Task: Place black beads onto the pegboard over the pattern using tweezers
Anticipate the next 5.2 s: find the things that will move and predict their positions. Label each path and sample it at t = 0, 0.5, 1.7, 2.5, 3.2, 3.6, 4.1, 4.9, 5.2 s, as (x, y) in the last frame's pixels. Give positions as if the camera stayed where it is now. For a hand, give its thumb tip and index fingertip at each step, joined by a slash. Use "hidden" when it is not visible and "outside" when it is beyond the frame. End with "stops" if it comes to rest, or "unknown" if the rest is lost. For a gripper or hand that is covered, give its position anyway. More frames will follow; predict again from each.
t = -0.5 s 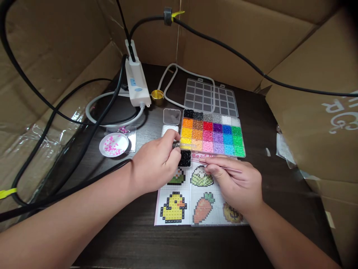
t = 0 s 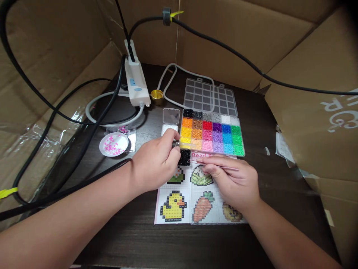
pink tweezers: (214, 164) (214, 163) (215, 162) (234, 163) (233, 164) (233, 164) (232, 164) (249, 152) (252, 146)
right hand: (205, 166)/(200, 162) (207, 163)/(202, 159) (207, 163)/(202, 159) (227, 162)/(223, 162) (225, 162)/(219, 165) (226, 162)/(220, 164) (225, 162)/(218, 164) (253, 145)/(242, 148) (259, 138)/(250, 142)

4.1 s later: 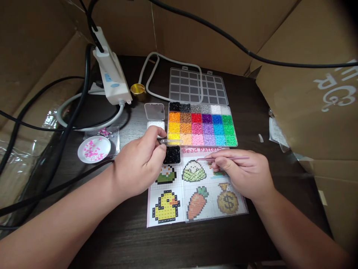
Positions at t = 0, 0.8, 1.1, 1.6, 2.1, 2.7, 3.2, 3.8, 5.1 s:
pink tweezers: (223, 158) (239, 144) (242, 137) (244, 138) (211, 163) (218, 160) (225, 156) (226, 158) (253, 154)
right hand: (215, 157)/(209, 159) (242, 136)/(232, 140) (249, 127)/(239, 132) (242, 136)/(236, 131) (201, 165)/(197, 162) (207, 162)/(203, 155) (215, 190)/(207, 172) (213, 201)/(205, 162) (227, 180)/(232, 165)

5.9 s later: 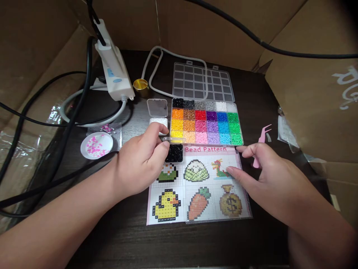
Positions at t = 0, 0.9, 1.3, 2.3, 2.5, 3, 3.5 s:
pink tweezers: (261, 144) (263, 145) (271, 178) (278, 187) (279, 188) (274, 186) (268, 184)
left hand: (167, 141)/(169, 136) (167, 145)/(158, 145) (185, 235)/(186, 216) (184, 247)/(185, 217) (182, 248)/(182, 217) (182, 243)/(182, 216) (183, 244)/(184, 217)
right hand: (230, 167)/(243, 160) (231, 168)/(242, 163) (233, 196)/(246, 192) (241, 200)/(252, 195) (244, 200)/(255, 197) (237, 202)/(248, 195) (229, 202)/(243, 195)

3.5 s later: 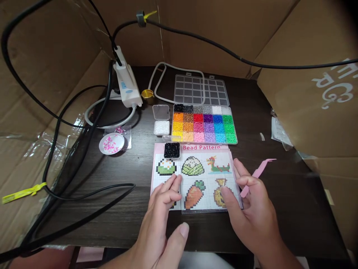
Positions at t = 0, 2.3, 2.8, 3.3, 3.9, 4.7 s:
pink tweezers: (256, 175) (258, 176) (266, 176) (275, 176) (222, 140) (214, 145)
left hand: (180, 223)/(181, 200) (181, 225)/(182, 200) (182, 224)/(183, 201) (181, 233)/(186, 211) (226, 234)/(228, 209) (220, 214)/(225, 199)

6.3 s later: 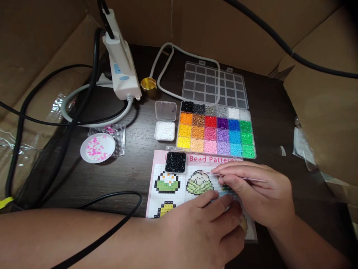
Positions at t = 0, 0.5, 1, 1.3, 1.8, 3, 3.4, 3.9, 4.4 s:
left hand: (234, 257)/(241, 231) (234, 259)/(240, 231) (236, 256)/(240, 230) (235, 255)/(240, 229) (236, 251)/(241, 229) (235, 253)/(242, 229) (234, 251)/(241, 230) outside/(238, 241) (142, 154)/(158, 147)
right hand: (224, 174)/(218, 178) (223, 172)/(218, 179) (226, 170)/(221, 179) (225, 171)/(220, 178) (225, 168)/(221, 177) (228, 167)/(225, 180) (227, 167)/(224, 180) (231, 166)/(223, 168) (229, 171)/(221, 170)

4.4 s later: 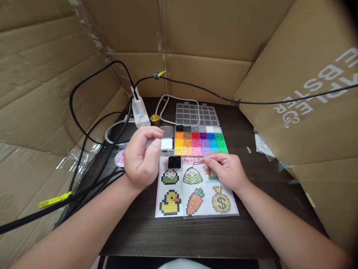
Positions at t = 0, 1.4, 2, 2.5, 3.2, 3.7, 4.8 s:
pink tweezers: (208, 161) (194, 164) (194, 162) (194, 162) (209, 156) (209, 159) (203, 160)
left hand: (159, 142)/(165, 139) (160, 140)/(168, 145) stops
right hand: (205, 159)/(203, 162) (191, 165)/(185, 164) (192, 162)/(186, 161) (191, 162)/(186, 162) (206, 157)/(203, 159) (204, 159)/(202, 161) (200, 159)/(196, 161)

